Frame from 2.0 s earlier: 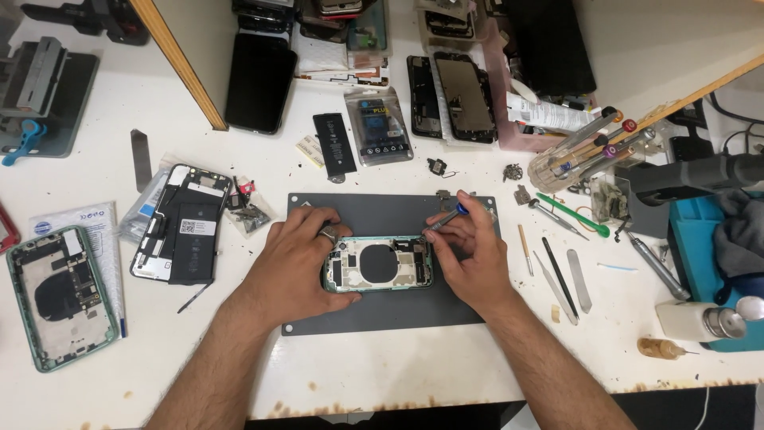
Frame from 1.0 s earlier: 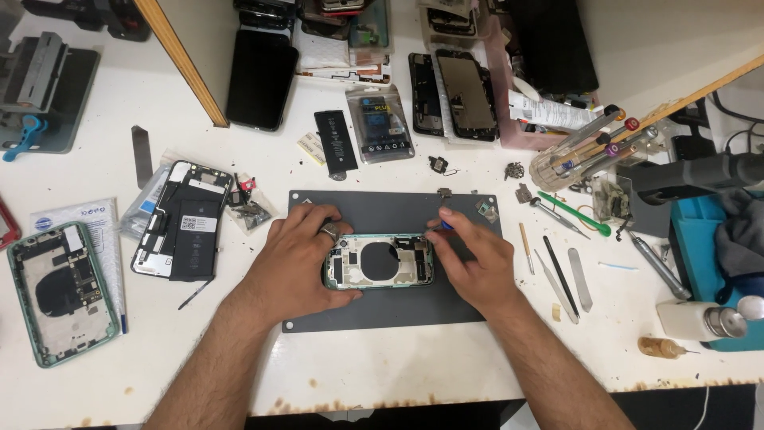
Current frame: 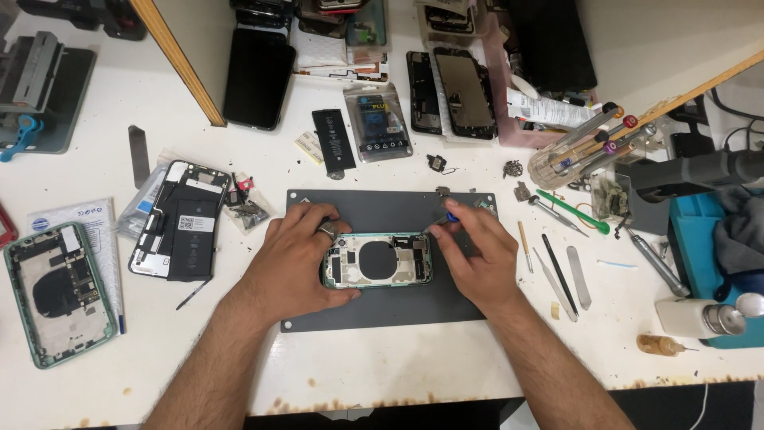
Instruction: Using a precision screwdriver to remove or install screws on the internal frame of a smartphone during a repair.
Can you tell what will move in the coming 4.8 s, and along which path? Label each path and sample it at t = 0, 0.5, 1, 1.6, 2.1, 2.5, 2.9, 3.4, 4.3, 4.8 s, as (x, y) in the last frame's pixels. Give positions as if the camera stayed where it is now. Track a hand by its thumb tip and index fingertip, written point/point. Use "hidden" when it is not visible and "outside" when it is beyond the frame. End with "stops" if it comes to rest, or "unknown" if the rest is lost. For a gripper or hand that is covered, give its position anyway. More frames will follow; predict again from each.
precision screwdriver with blue cap: (441, 221) (440, 221) (439, 218) (508, 212) (503, 213) (500, 214) (498, 214) (496, 217) (499, 217) (461, 230)
right hand: (439, 227)/(449, 199) (439, 227)/(448, 199) (434, 235)/(457, 189) (492, 228)/(539, 184) (486, 231)/(528, 188) (484, 230)/(524, 188) (482, 231)/(521, 188) (481, 233)/(516, 191) (482, 234)/(522, 193) (444, 250)/(481, 205)

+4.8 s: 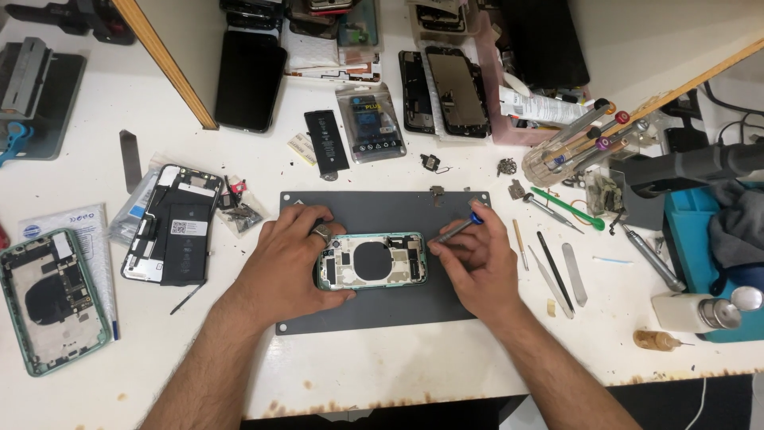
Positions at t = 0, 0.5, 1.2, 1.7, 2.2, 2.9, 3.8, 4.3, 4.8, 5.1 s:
precision screwdriver with blue cap: (455, 229) (451, 231) (433, 243) (434, 245) (440, 242) (443, 243) (437, 246) (503, 213) (501, 220) (499, 218)
right hand: (439, 249)/(474, 203) (438, 248)/(469, 205) (432, 256)/(443, 221) (435, 254)/(439, 224) (440, 251)/(447, 221) (438, 250)/(450, 224) (436, 252)/(445, 224) (483, 233)/(534, 188) (484, 233)/(534, 194) (480, 233)/(527, 194)

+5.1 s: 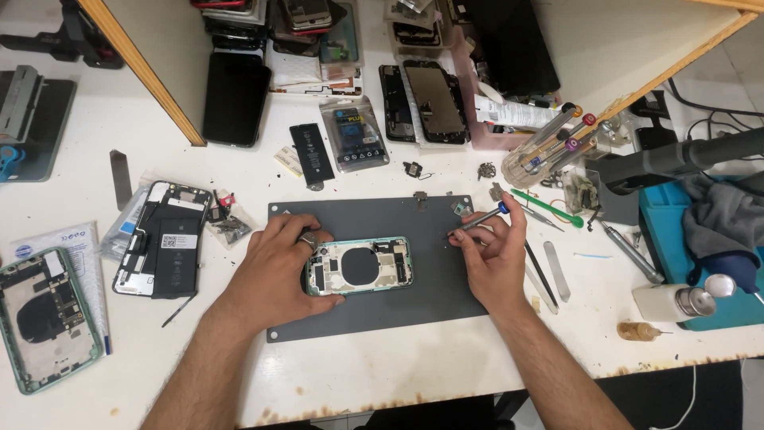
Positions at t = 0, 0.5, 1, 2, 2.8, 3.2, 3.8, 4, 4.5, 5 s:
precision screwdriver with blue cap: (480, 220) (478, 222) (471, 223) (486, 214) (477, 219) (472, 224) (470, 223) (470, 223) (474, 229) (430, 244)
right hand: (463, 235)/(505, 195) (462, 237)/(504, 197) (460, 240)/(496, 198) (470, 227)/(477, 208) (461, 232)/(465, 213) (459, 235)/(462, 217) (457, 235)/(460, 218) (457, 235)/(460, 218) (457, 243)/(462, 223) (422, 261)/(452, 218)

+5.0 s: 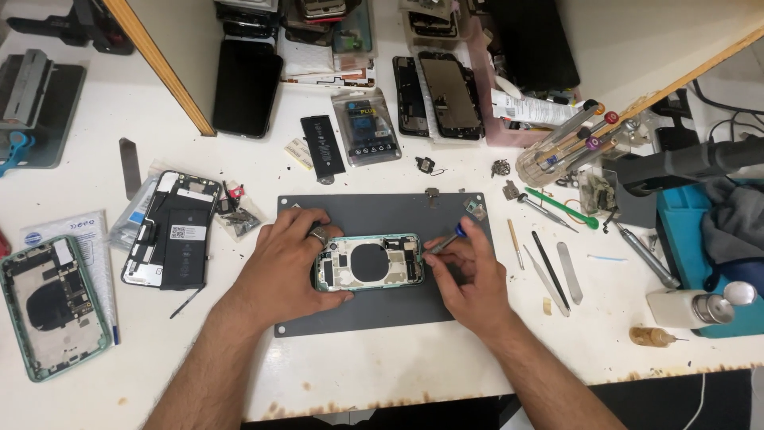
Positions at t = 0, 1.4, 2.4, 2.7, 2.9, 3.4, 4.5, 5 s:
precision screwdriver with blue cap: (443, 242) (433, 249) (434, 254) (434, 251) (440, 242) (495, 222) stops
right hand: (434, 260)/(466, 216) (431, 261)/(441, 230) (437, 263)/(446, 237) (436, 262)/(444, 237) (432, 262)/(458, 218) (477, 242)/(523, 200) stops

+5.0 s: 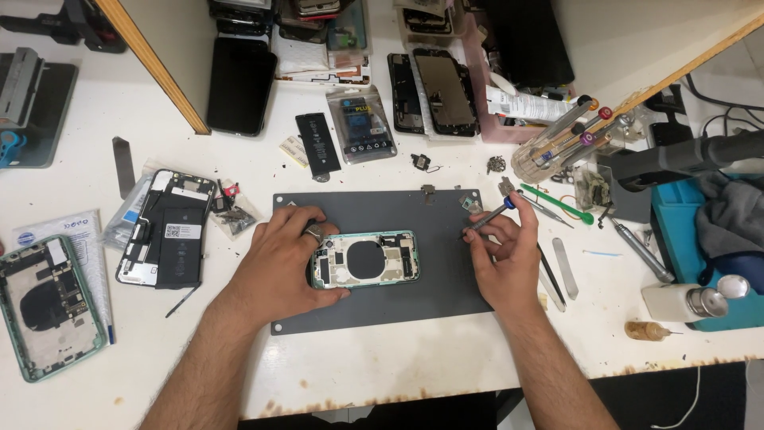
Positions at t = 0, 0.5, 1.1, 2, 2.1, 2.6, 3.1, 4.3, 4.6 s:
right hand: (474, 236)/(514, 194) (471, 238)/(507, 195) (474, 238)/(508, 196) (472, 242)/(501, 202) (471, 242)/(501, 202) (473, 241)/(502, 202) (470, 243)/(492, 204) (483, 228)/(481, 215) (486, 230)/(484, 214)

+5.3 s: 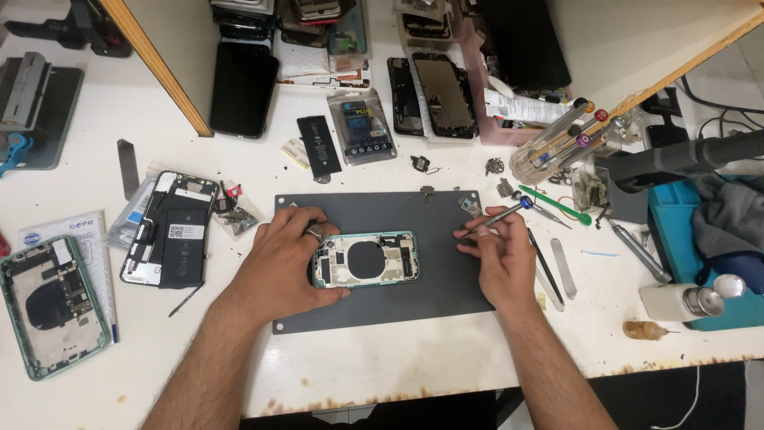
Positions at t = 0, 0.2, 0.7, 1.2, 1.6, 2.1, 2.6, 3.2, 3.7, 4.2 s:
precision screwdriver with blue cap: (498, 217) (498, 216) (492, 217) (484, 223) (483, 224) (477, 223) (482, 222) (492, 216) stops
right hand: (484, 230)/(484, 212) (483, 229)/(485, 213) (478, 230)/(478, 214) (475, 234)/(473, 219) (474, 235)/(473, 220) (474, 241)/(487, 196) (473, 242)/(502, 197) (475, 235)/(516, 192) (477, 233)/(531, 186) (481, 226)/(475, 213)

